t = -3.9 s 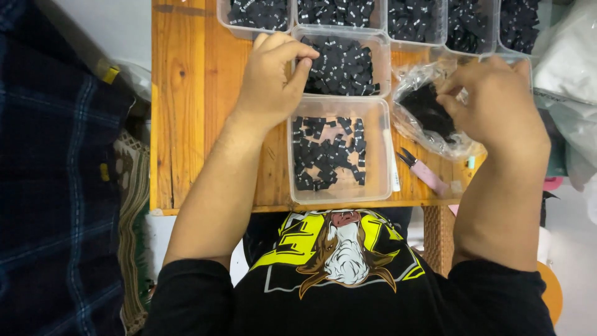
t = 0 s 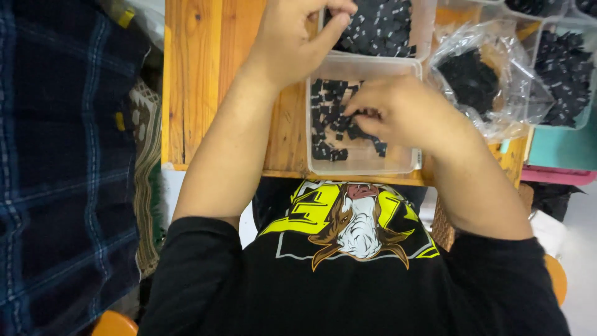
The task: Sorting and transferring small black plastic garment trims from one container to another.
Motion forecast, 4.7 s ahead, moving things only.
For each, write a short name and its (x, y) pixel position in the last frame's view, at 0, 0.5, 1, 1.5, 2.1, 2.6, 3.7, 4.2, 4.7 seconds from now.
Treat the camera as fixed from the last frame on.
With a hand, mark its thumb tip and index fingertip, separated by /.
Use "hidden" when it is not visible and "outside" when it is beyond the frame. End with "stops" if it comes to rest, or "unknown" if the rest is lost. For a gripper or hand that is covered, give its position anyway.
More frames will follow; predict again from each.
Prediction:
small bunch of black labels: (359, 112) (368, 92) (372, 93) (378, 93) (372, 82) (373, 80) hidden hidden hidden
left hand: (345, 11)/(353, 11) (364, 98)/(363, 85) (357, 85)/(354, 88) (361, 78)/(355, 78) (362, 85)/(362, 72) (364, 79)/(365, 81) (342, 14)/(344, 10) stops
right hand: (357, 119)/(347, 114) (375, 97)/(374, 87) (379, 102)/(378, 102) (379, 99)/(378, 90) (382, 79)/(384, 88) (382, 80)/(382, 83) (401, 32)/(399, 42) (364, 81)/(364, 80) (348, 140)/(335, 108)

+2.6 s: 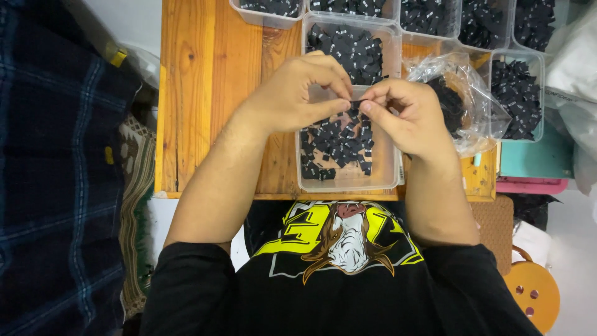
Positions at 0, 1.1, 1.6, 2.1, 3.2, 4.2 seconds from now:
left hand: (348, 103)/(349, 105) (324, 49)/(326, 45) (321, 46)/(326, 43) (324, 47)/(327, 46) (340, 89)/(335, 97) (347, 83)/(345, 87)
right hand: (364, 103)/(364, 106) (377, 62)/(375, 70) (348, 105)/(347, 104) (337, 160)/(323, 131) (348, 105)/(345, 106) (351, 98)/(350, 65)

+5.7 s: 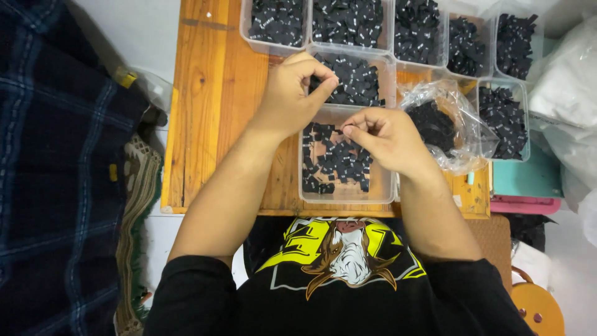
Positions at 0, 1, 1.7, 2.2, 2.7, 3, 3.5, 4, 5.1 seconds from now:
small bunch of black labels: (343, 129) (356, 109) (355, 109) (361, 104) (365, 97) (369, 105) (363, 101) hidden hidden
left hand: (335, 79)/(334, 85) (351, 111)/(348, 112) (348, 107)/(346, 109) (351, 96)/(332, 100) (349, 98)/(339, 98) (366, 114)/(349, 111) (363, 110)/(358, 114) (347, 90)/(341, 97) (347, 157)/(378, 167)
right hand: (344, 129)/(340, 134) (367, 106)/(362, 99) (368, 104)/(362, 98) (367, 103)/(361, 99) (371, 97)/(366, 92) (372, 96)/(368, 92) (370, 96)/(366, 94) (454, 113)/(447, 120) (347, 195)/(341, 183)

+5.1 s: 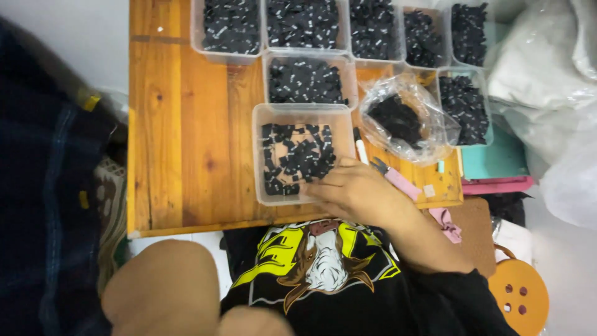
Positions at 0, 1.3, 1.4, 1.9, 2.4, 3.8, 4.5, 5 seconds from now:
clear plastic tub with a thin layer of black labels: (304, 154) (318, 157) stops
single black size label: hidden hidden hidden hidden hidden hidden (303, 112) (292, 93)
left hand: (264, 180)/(306, 183) (235, 65)/(233, 64) (239, 66)/(232, 76) (274, 85)/(270, 89) (283, 106)/(274, 108) (300, 131)/(287, 127) (299, 112)/(298, 115) (297, 96)/(299, 89)
right hand: (315, 201)/(307, 190) (341, 164)/(340, 149) (349, 150)/(346, 143) (337, 179)/(315, 149) (303, 152)/(302, 129) (311, 134)/(314, 133) (314, 136)/(316, 135) (318, 131)/(321, 135)

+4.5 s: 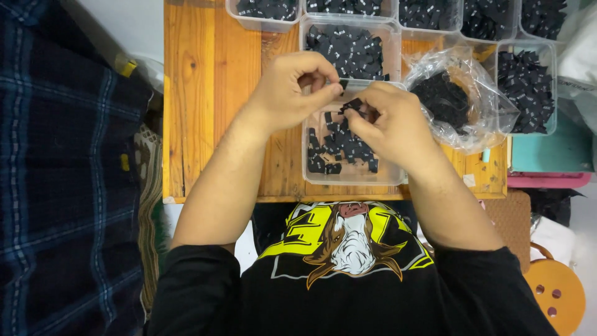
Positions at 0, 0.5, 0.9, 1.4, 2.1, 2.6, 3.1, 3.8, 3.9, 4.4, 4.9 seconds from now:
small bunch of black labels: (354, 106) (362, 103) (361, 96) (366, 96) (360, 111) (362, 110) (365, 110) (370, 107) (370, 107) (367, 109) (366, 110)
single black size label: (342, 85) (330, 63) hidden hidden hidden hidden hidden hidden hidden hidden hidden
single black size label: hidden hidden hidden (342, 98) (341, 85) (347, 82) (351, 95) (337, 65) hidden hidden hidden
left hand: (337, 84)/(336, 88) (336, 67)/(339, 59) (346, 99)/(341, 103) (340, 97)/(334, 102) (327, 82)/(340, 83) (344, 87)/(342, 80) (345, 97)/(350, 92) (331, 68)/(339, 62) (331, 66)/(338, 59) (337, 71)/(341, 68) (340, 73)/(339, 63)
right hand: (351, 112)/(352, 111) (355, 107)/(358, 111) (356, 101)/(359, 108) (358, 101)/(362, 109) (351, 118)/(354, 113) (352, 116)/(353, 111) (354, 113)/(358, 117) (362, 112)/(364, 116) (364, 112)/(365, 114) (359, 115)/(363, 113) (359, 116)/(363, 119)

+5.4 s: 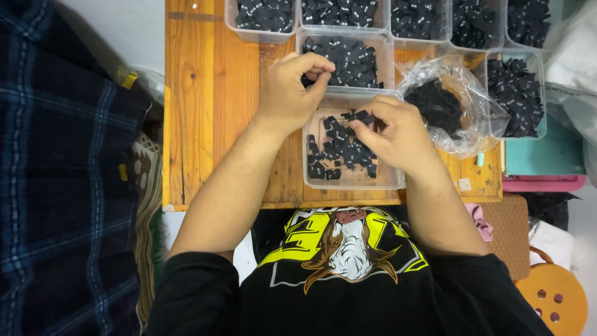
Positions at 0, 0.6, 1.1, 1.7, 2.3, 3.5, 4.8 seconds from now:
small bunch of black labels: (361, 118) (360, 117) (359, 117) (360, 118) (358, 120) (358, 112) (366, 104)
left hand: (328, 72)/(334, 71) (326, 73)/(334, 69) (326, 73)/(337, 72) (359, 109)/(354, 107) (345, 101)/(339, 106) (339, 91)/(334, 97) (335, 82)/(343, 47)
right hand: (354, 123)/(356, 122) (354, 123)/(358, 121) (354, 122)/(358, 122) (351, 122)/(360, 122) (350, 122)/(349, 114) (353, 112)/(353, 111) (359, 105)/(357, 105)

